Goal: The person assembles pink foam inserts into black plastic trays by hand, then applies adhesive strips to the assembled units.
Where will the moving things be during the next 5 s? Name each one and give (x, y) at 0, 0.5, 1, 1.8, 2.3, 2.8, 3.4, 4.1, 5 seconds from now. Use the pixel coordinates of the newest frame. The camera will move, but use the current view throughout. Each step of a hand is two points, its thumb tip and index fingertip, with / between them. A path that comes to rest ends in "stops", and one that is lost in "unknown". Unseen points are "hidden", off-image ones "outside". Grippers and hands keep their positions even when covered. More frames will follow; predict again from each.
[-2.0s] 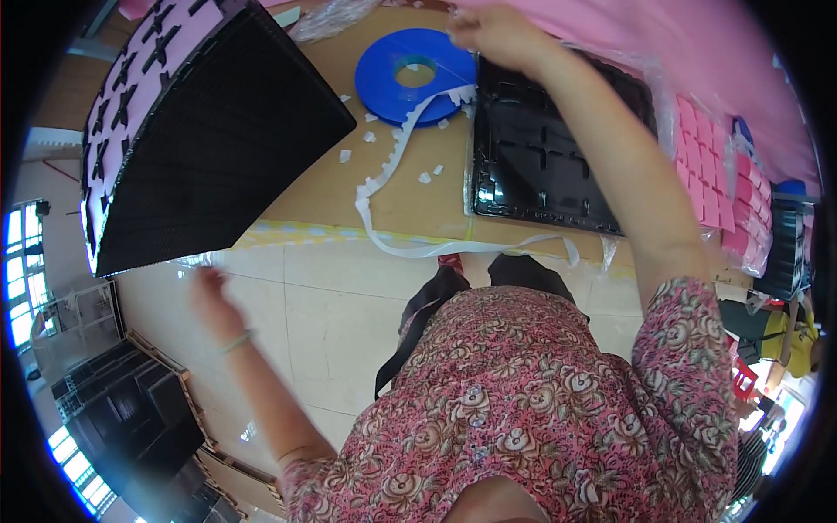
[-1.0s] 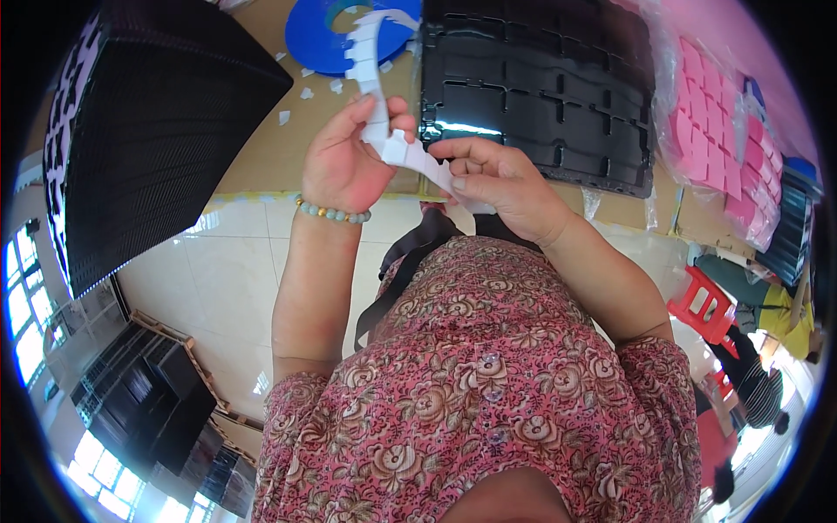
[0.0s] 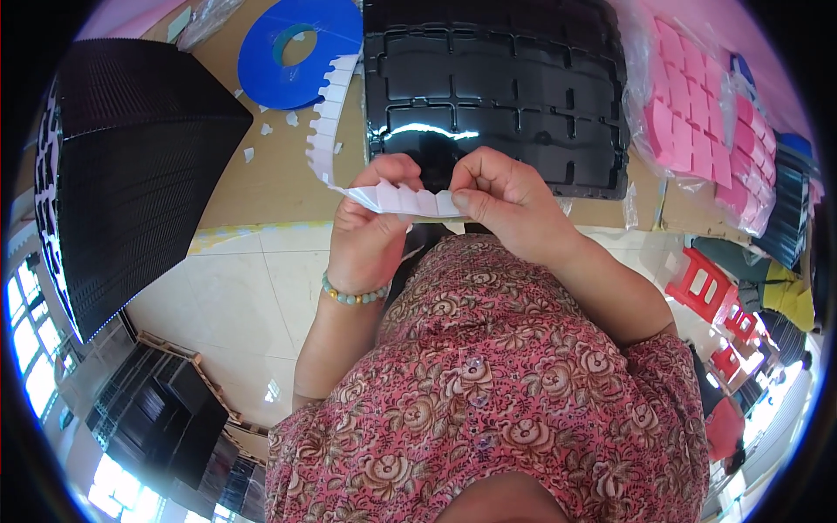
white adhesive tab strip: (386, 197) (341, 186) (319, 192) (317, 214) (309, 212) (311, 165) (387, 162) (435, 161) (396, 11)
left hand: (408, 218)/(400, 159) (372, 186)/(374, 153) (340, 186)/(332, 158) (342, 209)/(340, 181) (332, 208)/(328, 178) (336, 161)/(327, 133) (405, 200)/(387, 190) (411, 167)/(414, 141) (395, 18)/(405, 37)
right hand: (455, 200)/(453, 191) (449, 184)/(433, 174) outside (414, 1)/outside outside outside (449, 161)/(427, 108) (491, 139)/(477, 97) outside

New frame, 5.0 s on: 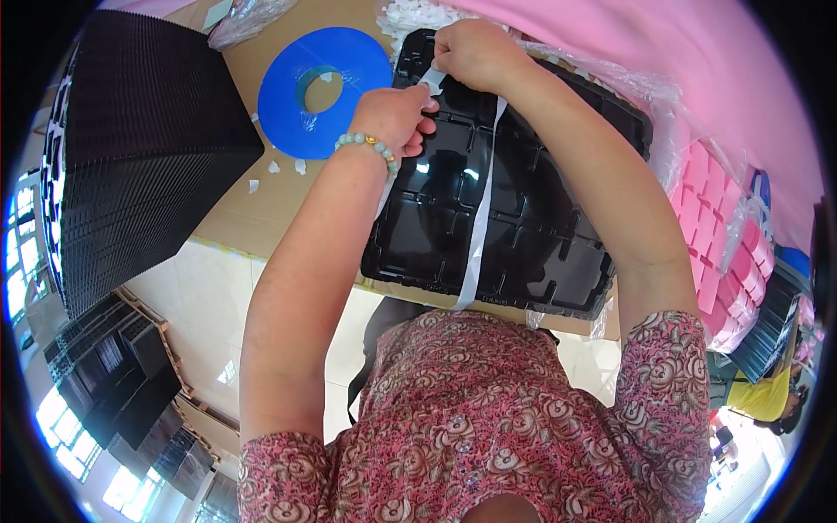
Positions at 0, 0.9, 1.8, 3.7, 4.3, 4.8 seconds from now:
white adhesive tab strip: (430, 82) (435, 84) (455, 229) (361, 275) (367, 267) (355, 271)
left hand: (427, 90)/(432, 113) (424, 103)/(407, 130) (414, 229)/(415, 248) (347, 268)/(355, 268) (346, 265)/(357, 262) (344, 279)/(355, 272)
right hand: (438, 61)/(445, 58) (439, 70)/(443, 48) (501, 218)/(502, 210) (389, 324)/(382, 314) (404, 312)/(401, 315) (426, 221)/(427, 216)

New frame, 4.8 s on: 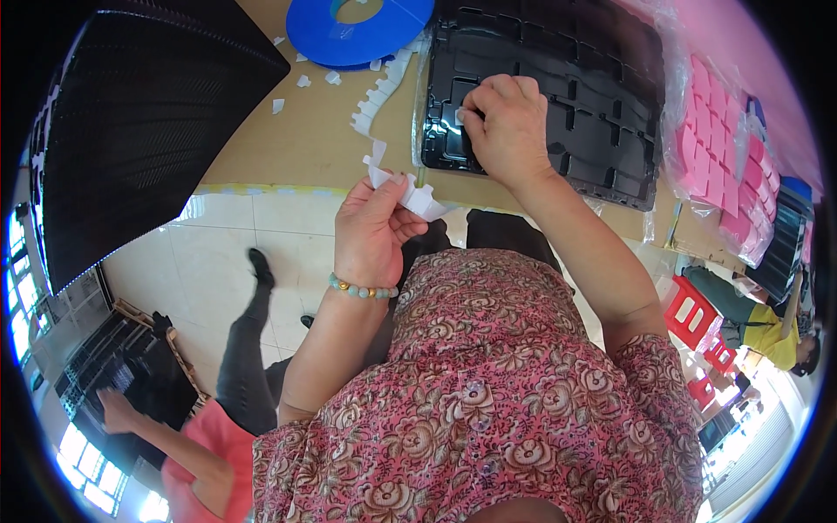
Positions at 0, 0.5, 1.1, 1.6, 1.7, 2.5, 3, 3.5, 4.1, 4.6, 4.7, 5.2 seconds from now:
white adhesive tab strip: (392, 183) (419, 171) (446, 168) (439, 169) (446, 168) (372, 151) (275, 143) (332, 147) stops
small white adhesive tab: hidden hidden (630, 173) (610, 154) (624, 164) stops
small white adhesive tab: hidden hidden hidden hidden hidden (571, 108) (621, 42) (625, 39) (621, 42) (619, 43) (621, 43) (625, 73)
left hand: (389, 177)/(398, 173) (422, 167)/(431, 164) (447, 163)/(450, 156) (439, 176)/(443, 163) (444, 174)/(449, 165) (344, 140)/(362, 132) (255, 190)/(255, 186) (279, 180)/(269, 169) (410, 102)/(414, 86) (439, 101)/(447, 84) (444, 104)/(451, 87) (522, 109)/(526, 91)
right hand: (470, 115)/(471, 109) (462, 189)/(465, 177) (639, 173)/(641, 169) (612, 157)/(617, 153) (558, 173)/(565, 167) (580, 117)/(590, 114) (626, 42)/(628, 40) (633, 62)/(621, 45) (637, 55)/(624, 42) (635, 49)/(626, 42) (634, 48)/(627, 40) (637, 80)/(638, 75)

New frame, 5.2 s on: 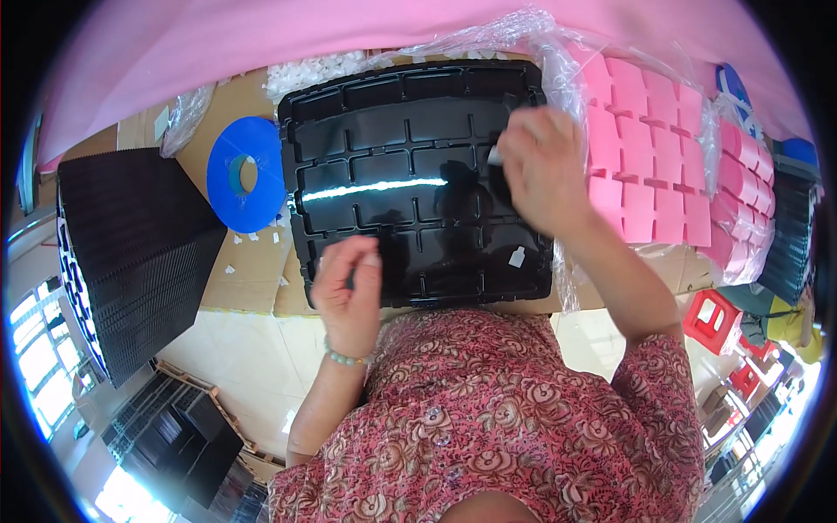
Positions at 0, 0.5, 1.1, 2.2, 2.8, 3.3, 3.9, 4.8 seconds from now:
small white adhesive tab: (324, 265) (324, 265) (324, 265) (324, 265) (326, 293) (311, 276) (314, 273) (310, 289)
small white adhesive tab: (494, 156) (413, 319) (383, 329) (297, 309) (310, 305) (312, 313) (287, 306) (294, 303)
left hand: (370, 258)/(369, 241) (408, 317)/(419, 315) (377, 326)/(389, 327) (289, 310)/(299, 306) (300, 307)/(312, 303) (303, 313)/(313, 308) (279, 308)/(287, 302) (286, 304)/(295, 298)
right hand: (513, 157)/(509, 153) (527, 255)/(522, 244) (535, 254)/(530, 247) (349, 261)/(340, 258) (347, 286)/(339, 285) (327, 264)/(325, 259) (339, 262)/(333, 258) (338, 284)/(335, 283)

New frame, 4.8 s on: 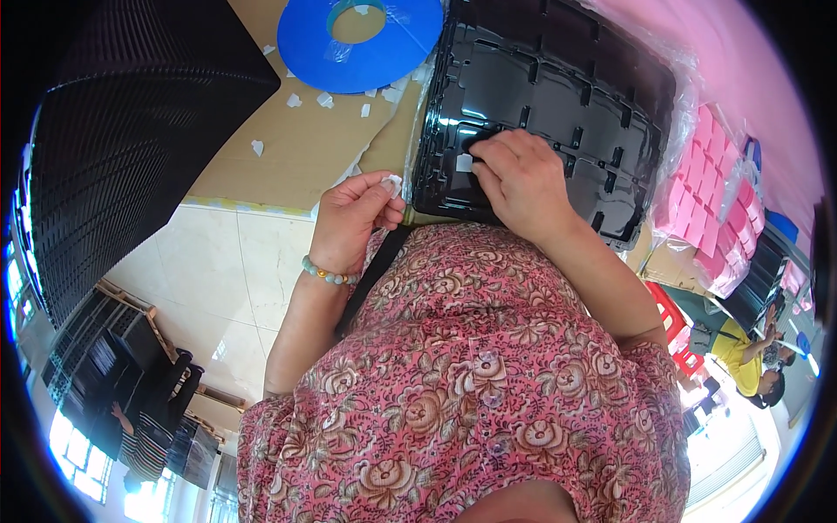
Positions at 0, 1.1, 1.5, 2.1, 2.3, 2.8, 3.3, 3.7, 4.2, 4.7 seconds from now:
pink slotted foam insert: (702, 180) (702, 180) (702, 180) (688, 161) (692, 163) (768, 233) (678, 327) (678, 352) (725, 222) (718, 201)
left hand: (388, 182)/(398, 179) outside outside outside outside (609, 48)/(609, 49) (674, 200)/(672, 171) (626, 261)/(622, 268) (694, 131)/(690, 112) (675, 129)/(687, 111)
right hand: (487, 170)/(489, 168) (642, 135)/(646, 129) (721, 166)/(718, 168) (718, 152)/(718, 153) (721, 154)/(723, 152) (749, 205)/(753, 205) (679, 419)/(689, 421) (737, 303)/(743, 293) (739, 199)/(737, 197) (732, 195)/(729, 192)

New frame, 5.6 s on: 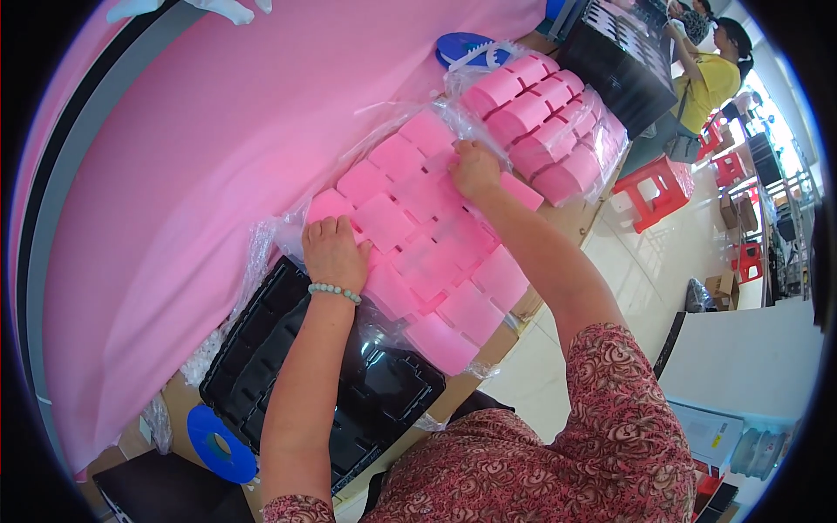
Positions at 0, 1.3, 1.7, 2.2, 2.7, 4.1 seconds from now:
pink slotted foam insert: (425, 235) outside outside (324, 405) (315, 388) (314, 391)
left hand: (364, 243)/(346, 222) outside outside/(262, 516) (233, 416)/(208, 402) (226, 397)/(206, 382) (284, 403)/(245, 384)
right hand: (457, 161)/(459, 154) outside (418, 450)/(410, 438) (313, 289)/(310, 278) (306, 274)/(306, 266) (333, 301)/(310, 296)

